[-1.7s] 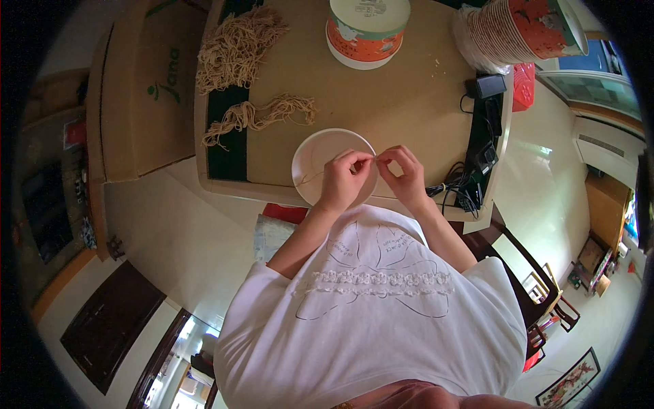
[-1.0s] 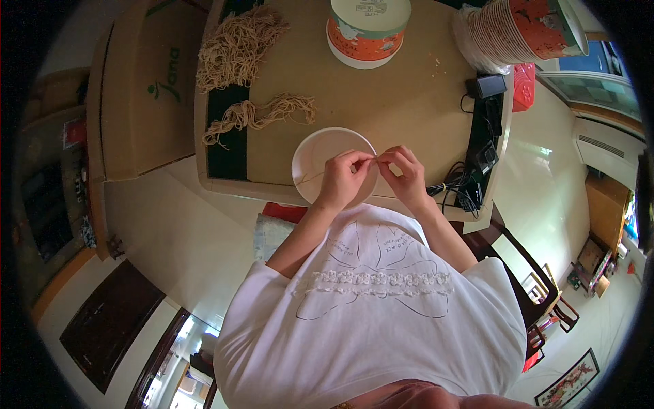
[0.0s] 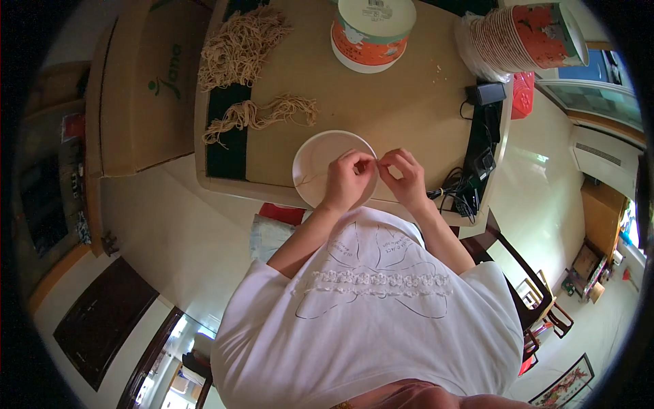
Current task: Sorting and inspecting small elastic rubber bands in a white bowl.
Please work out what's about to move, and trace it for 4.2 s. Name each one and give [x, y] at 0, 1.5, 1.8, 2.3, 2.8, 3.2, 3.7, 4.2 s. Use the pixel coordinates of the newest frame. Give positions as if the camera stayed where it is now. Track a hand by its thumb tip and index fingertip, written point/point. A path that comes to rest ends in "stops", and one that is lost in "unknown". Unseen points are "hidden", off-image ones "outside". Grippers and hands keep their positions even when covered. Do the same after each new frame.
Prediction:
left hand: [370, 163]/[371, 159] [368, 162]/[369, 160] [365, 159]/[366, 159] stops

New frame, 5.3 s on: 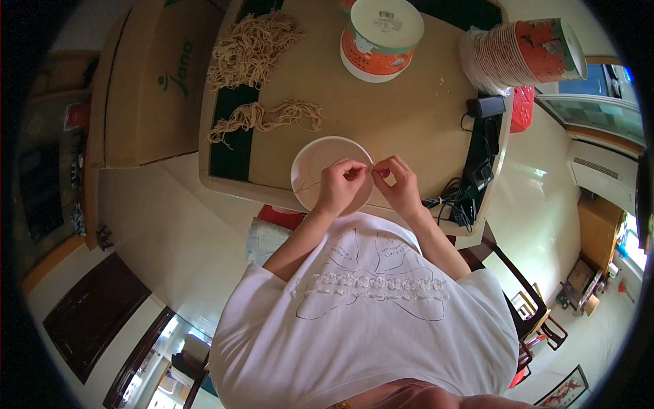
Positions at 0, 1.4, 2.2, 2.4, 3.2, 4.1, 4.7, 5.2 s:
left hand: [363, 171]/[364, 168] [364, 171]/[363, 168] [364, 172]/[364, 168] [364, 171]/[363, 168] [366, 170]/[367, 165] [361, 167]/[359, 162] [357, 163]/[353, 159] [363, 166]/[362, 163]

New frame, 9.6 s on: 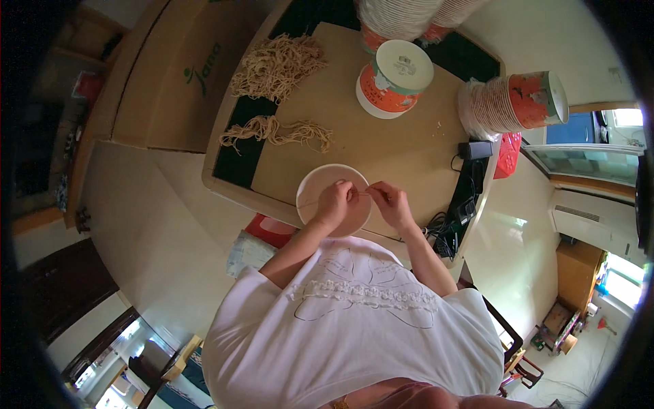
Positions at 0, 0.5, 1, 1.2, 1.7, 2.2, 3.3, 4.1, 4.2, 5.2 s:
right hand: [371, 192]/[369, 192] [373, 188]/[374, 185] [363, 203]/[364, 197] [366, 201]/[366, 197] [370, 201]/[371, 198] [370, 202]/[371, 197] [371, 202]/[371, 198] [369, 200]/[370, 192] [368, 200]/[369, 192] [369, 193]/[369, 190]

